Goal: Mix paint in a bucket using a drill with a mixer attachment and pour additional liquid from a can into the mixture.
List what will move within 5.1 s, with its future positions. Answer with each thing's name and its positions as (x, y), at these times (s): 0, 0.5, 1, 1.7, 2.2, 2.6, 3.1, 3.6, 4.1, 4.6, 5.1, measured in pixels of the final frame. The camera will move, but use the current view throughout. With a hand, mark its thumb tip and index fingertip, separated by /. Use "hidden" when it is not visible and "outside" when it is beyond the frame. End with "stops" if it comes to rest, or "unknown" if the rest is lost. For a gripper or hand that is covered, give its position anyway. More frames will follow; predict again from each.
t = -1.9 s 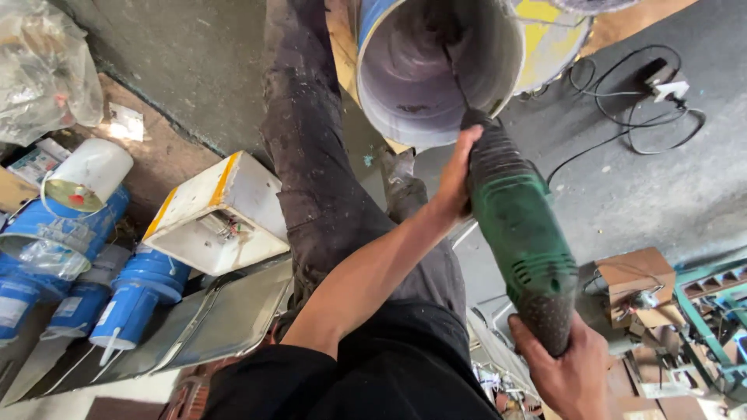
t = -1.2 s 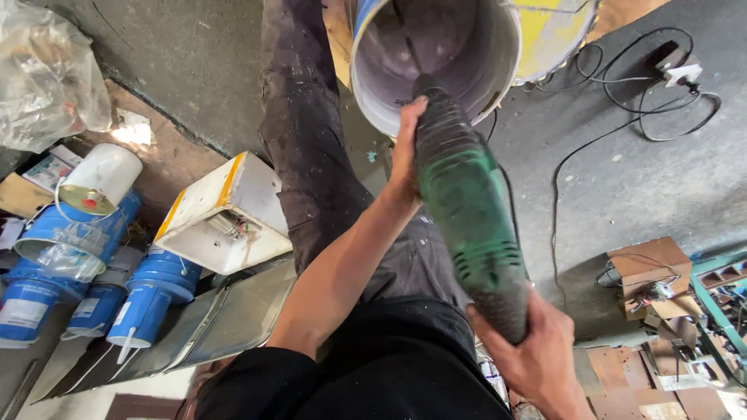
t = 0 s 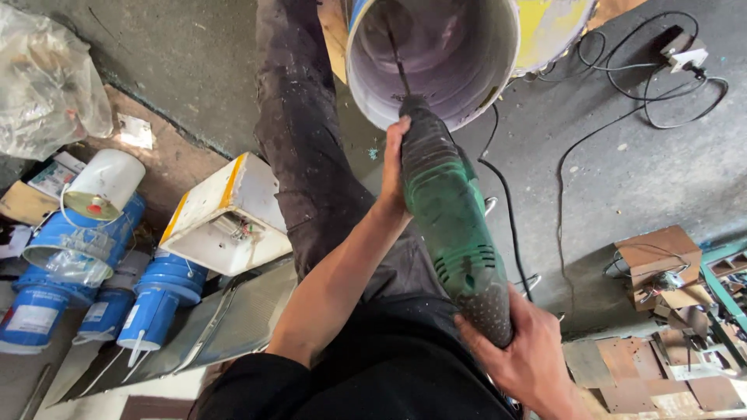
green drill with mixer attachment: (444, 204) (480, 186) (476, 208) (437, 197) (477, 182) (479, 190) (441, 201) (445, 187) (471, 194) (446, 200) (473, 180)
left hand: (403, 121)/(434, 132) (439, 93)/(469, 106) (437, 130)/(462, 137) (386, 115)/(417, 117) (422, 91)/(451, 96) (434, 115)/(463, 125) (392, 128)/(424, 130) (393, 104)/(425, 111) (435, 115)/(463, 123) (410, 125)/(435, 133) (431, 89)/(460, 101)
right hand: (462, 323)/(478, 297) (482, 309)/(501, 292) (484, 319)/(503, 309) (451, 320)/(475, 293) (483, 305)/(499, 313) (488, 305)/(498, 315) (456, 315)/(481, 310) (453, 305)/(471, 303) (471, 311)/(490, 312) (461, 317)/(483, 306) (479, 300)/(498, 292)

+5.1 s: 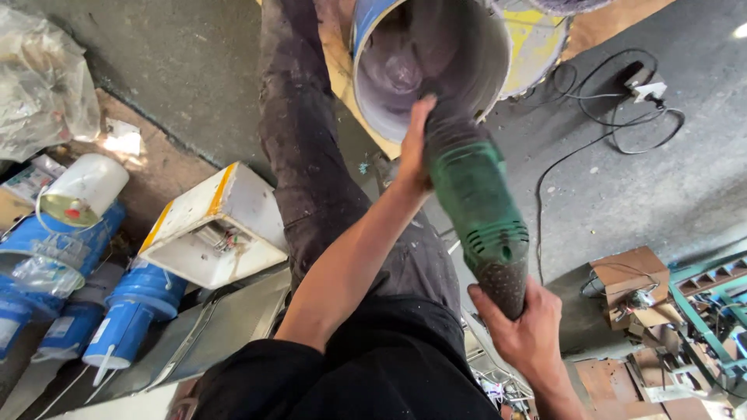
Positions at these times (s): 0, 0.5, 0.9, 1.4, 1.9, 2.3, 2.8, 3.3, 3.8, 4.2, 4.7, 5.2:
green drill with mixer attachment: (467, 181) (474, 198) (457, 208) (471, 196) (480, 217) (467, 222) (454, 219) (474, 224) (487, 232) (486, 221) (469, 203) (465, 218)
left hand: (427, 99)/(453, 110) (445, 124)/(465, 136) (428, 137)/(456, 156) (448, 116)/(477, 137) (464, 144)/(483, 162) (450, 153)/(470, 175) (436, 148)/(461, 171) (450, 149)/(470, 169) (471, 159)/(486, 179) (475, 146)/(491, 166) (454, 125)/(478, 154) (441, 148)/(464, 173)
right hand: (474, 291)/(492, 285) (480, 298)/(493, 302) (466, 312)/(484, 284) (468, 304)/(490, 290) (470, 316)/(487, 301) (463, 322)/(478, 305) (454, 325)/(471, 307) (473, 326)/(487, 307) (478, 331)/(493, 312) (478, 320)/(494, 302) (462, 305)/(483, 292) (472, 317)/(485, 306)

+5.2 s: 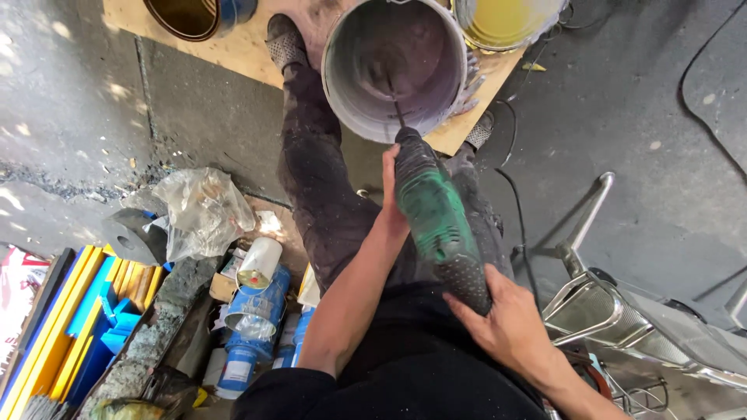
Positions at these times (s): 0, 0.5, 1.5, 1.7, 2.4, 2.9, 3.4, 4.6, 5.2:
green drill with mixer attachment: (428, 201) (432, 205) (446, 231) (456, 240) (503, 251) (515, 246) (520, 242) (555, 254) (554, 252)
left hand: (394, 145)/(427, 156) (401, 149)/(433, 162) (408, 168)/(447, 177) (414, 173)/(456, 187) (453, 183)/(481, 190) (464, 180)/(494, 187) (468, 178)/(493, 181) (509, 195)/(519, 198) (512, 194)/(520, 197)
right hand: (450, 298)/(472, 283) (452, 305)/(477, 292) (477, 338)/(491, 306) (495, 355)/(504, 317) (537, 367)/(550, 334) (545, 361)/(562, 340) (556, 354)/(565, 331) (594, 368)/(594, 358) (588, 364)/(589, 352)

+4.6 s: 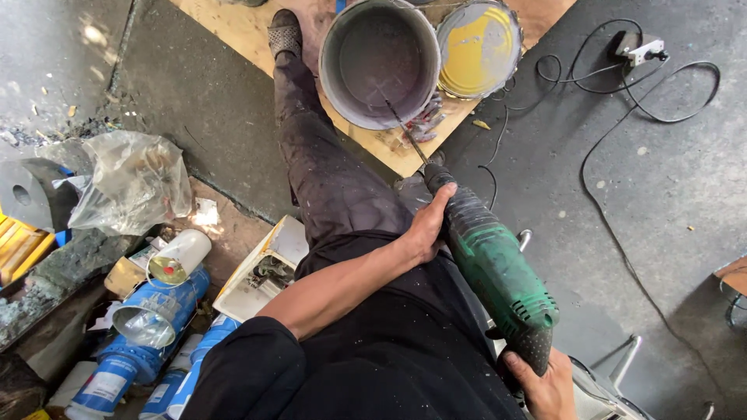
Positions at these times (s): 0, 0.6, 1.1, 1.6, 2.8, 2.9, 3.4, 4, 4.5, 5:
green drill with mixer attachment: (483, 247) (483, 246) (490, 262) (548, 226) (469, 76) (472, 66) (485, 105) (482, 84) (480, 200) (518, 209)
left hand: (449, 187)/(460, 201) (451, 184)/(461, 200) (456, 200)/(466, 216) (520, 139)/(521, 149) (462, 11)/(460, 49) (460, 3)/(455, 44) (462, 59)/(464, 76) (422, 50)/(454, 71) (492, 110)/(491, 109) (579, 164)/(553, 133)
right hand: (510, 357)/(512, 353) (506, 357)/(509, 351) (521, 384)/(519, 367) (538, 336)/(539, 312) (464, 161)/(453, 161) (463, 149)/(450, 150) (483, 157)/(468, 156) (477, 142)/(470, 133) (457, 292)/(474, 274) (498, 286)/(506, 264)

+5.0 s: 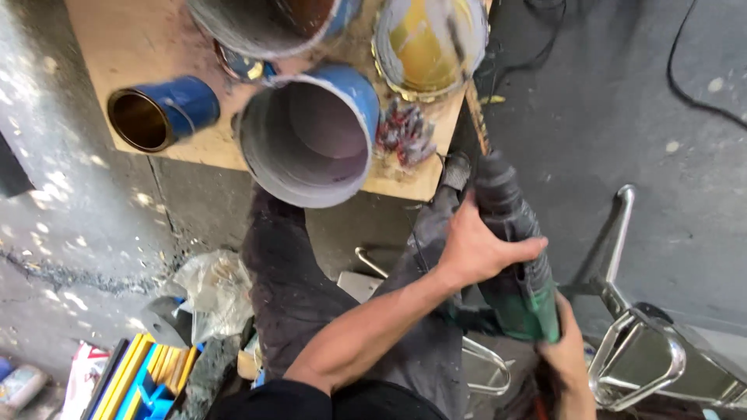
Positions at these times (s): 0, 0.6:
green drill with mixer attachment: (516, 262) (465, 196)
left hand: (540, 246)/(501, 197) (476, 186)/(447, 167)
right hand: (539, 335)/(543, 301) (490, 106)/(490, 108)

